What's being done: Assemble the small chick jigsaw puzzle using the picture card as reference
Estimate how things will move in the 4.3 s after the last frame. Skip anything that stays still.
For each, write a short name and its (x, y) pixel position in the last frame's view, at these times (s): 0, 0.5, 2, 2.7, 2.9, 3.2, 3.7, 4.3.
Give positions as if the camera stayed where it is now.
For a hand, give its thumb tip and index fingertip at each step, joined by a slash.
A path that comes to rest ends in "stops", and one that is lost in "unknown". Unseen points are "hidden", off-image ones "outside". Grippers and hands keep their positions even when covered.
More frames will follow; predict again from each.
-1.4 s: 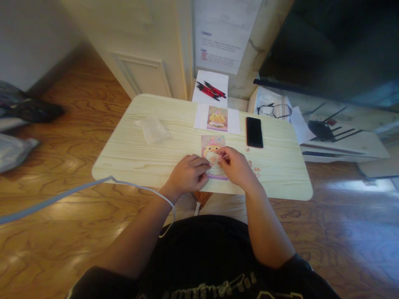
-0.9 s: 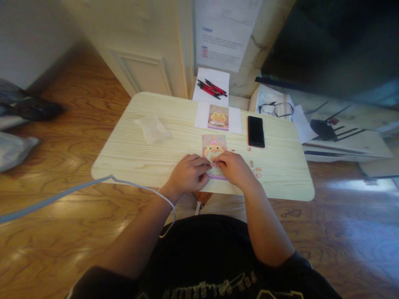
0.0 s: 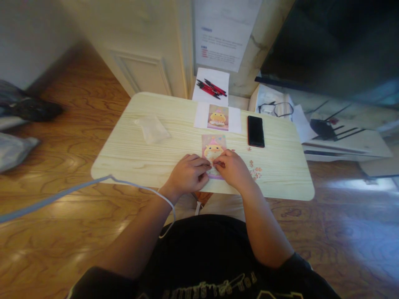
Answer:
left hand: (206, 174)/(212, 171) (206, 173)/(213, 169) (212, 176)/(218, 168) (243, 189)/(248, 178) (245, 189)/(250, 178) (241, 186)/(244, 176) (243, 188)/(247, 177) (224, 183)/(229, 178)
right hand: (215, 164)/(214, 166) (231, 165)/(226, 163) (261, 164)/(255, 161) (259, 167)/(253, 163) (259, 169)/(258, 167) (262, 167)/(261, 168) (262, 171)/(256, 168) (251, 152)/(252, 152)

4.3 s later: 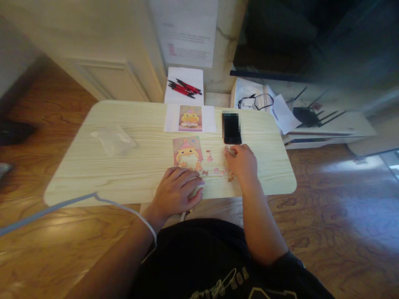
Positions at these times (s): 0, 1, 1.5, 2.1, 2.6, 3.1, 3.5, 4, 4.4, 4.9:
orange patterned puzzle piece: (227, 149) (201, 169) (196, 168) stops
left hand: (198, 189)/(203, 183) (183, 190)/(189, 178) stops
right hand: (227, 151)/(229, 151) (204, 168)/(201, 168) (199, 170)/(195, 170) (200, 170)/(194, 170) (201, 170)/(198, 164) (201, 169)/(197, 163) (200, 170)/(198, 165) (201, 171)/(199, 167) (200, 169)/(197, 163) (198, 169)/(197, 166)

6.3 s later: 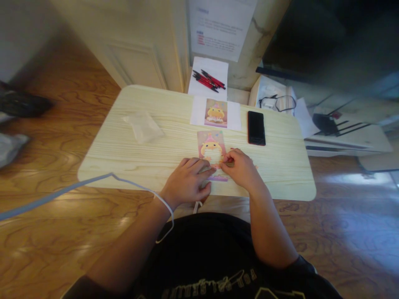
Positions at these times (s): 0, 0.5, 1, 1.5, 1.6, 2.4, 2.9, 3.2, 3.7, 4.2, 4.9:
orange patterned puzzle piece: (220, 164) (219, 163) (218, 163) (208, 157) stops
left hand: (210, 184)/(217, 172) (200, 172)/(205, 169) (200, 173)/(206, 170) (198, 172)/(205, 169) (198, 172)/(206, 170) (199, 170)/(207, 159) (200, 169)/(205, 154) (201, 170)/(207, 156) (201, 172)/(208, 159) (204, 175)/(210, 162) (213, 176)/(217, 161)
right hand: (223, 164)/(225, 163) (223, 165)/(218, 164) (222, 165)/(219, 163) (209, 159)/(206, 158) (212, 157)/(208, 157) (216, 166)/(207, 162) (228, 163)/(217, 158) (227, 166)/(218, 162) (227, 166)/(217, 164) (230, 166)/(221, 164) (250, 163)/(244, 158)

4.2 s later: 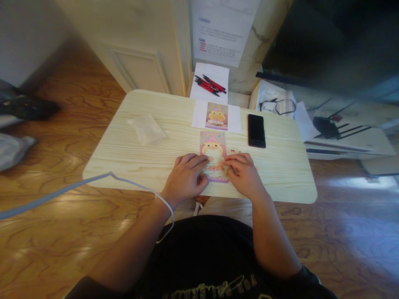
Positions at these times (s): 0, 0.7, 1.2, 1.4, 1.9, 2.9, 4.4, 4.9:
left hand: (205, 176)/(211, 163) (213, 177)/(218, 163) (209, 180)/(210, 164) (205, 182)/(208, 170) (207, 180)/(209, 166) (215, 180)/(217, 171) stops
right hand: (231, 167)/(221, 166) (250, 165)/(244, 160) (240, 165)/(235, 162) (231, 171)/(226, 169) (235, 169)/(227, 166) (254, 168)/(247, 164) (237, 169)/(228, 167) (236, 172)/(230, 170)

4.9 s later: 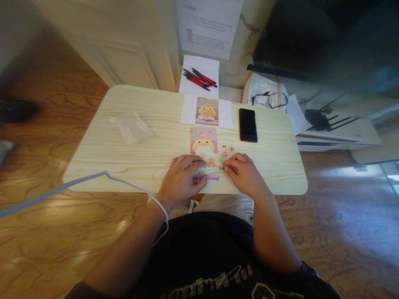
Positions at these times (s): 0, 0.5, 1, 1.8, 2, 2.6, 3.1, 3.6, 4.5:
dark pink puzzle piece: (222, 167) (222, 169) (222, 167) (222, 163) (222, 163) (222, 161) (218, 157) stops
right hand: (228, 168)/(222, 167) (225, 169)/(221, 169) (226, 167)/(221, 168) (227, 164)/(221, 163) (227, 164)/(220, 163) (228, 161)/(220, 162) (222, 156)/(222, 156) stops

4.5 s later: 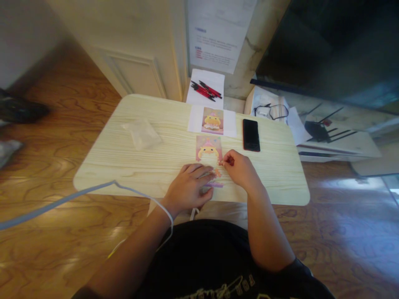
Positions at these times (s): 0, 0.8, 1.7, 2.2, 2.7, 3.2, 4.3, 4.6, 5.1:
left hand: (212, 188)/(217, 177) (210, 189)/(216, 179) (211, 189)/(216, 179) (220, 184)/(224, 175) (231, 187)/(234, 176) (228, 189)/(231, 182) (230, 192)/(235, 181) (217, 183)/(218, 181) (204, 177)/(207, 173)
right hand: (226, 163)/(224, 163) (225, 161)/(222, 161) (236, 163)/(231, 162) (254, 172)/(250, 171) (258, 174)/(254, 172) (256, 169)/(251, 168) (239, 174)/(239, 173) (237, 174)/(235, 174) (236, 173)/(236, 173)

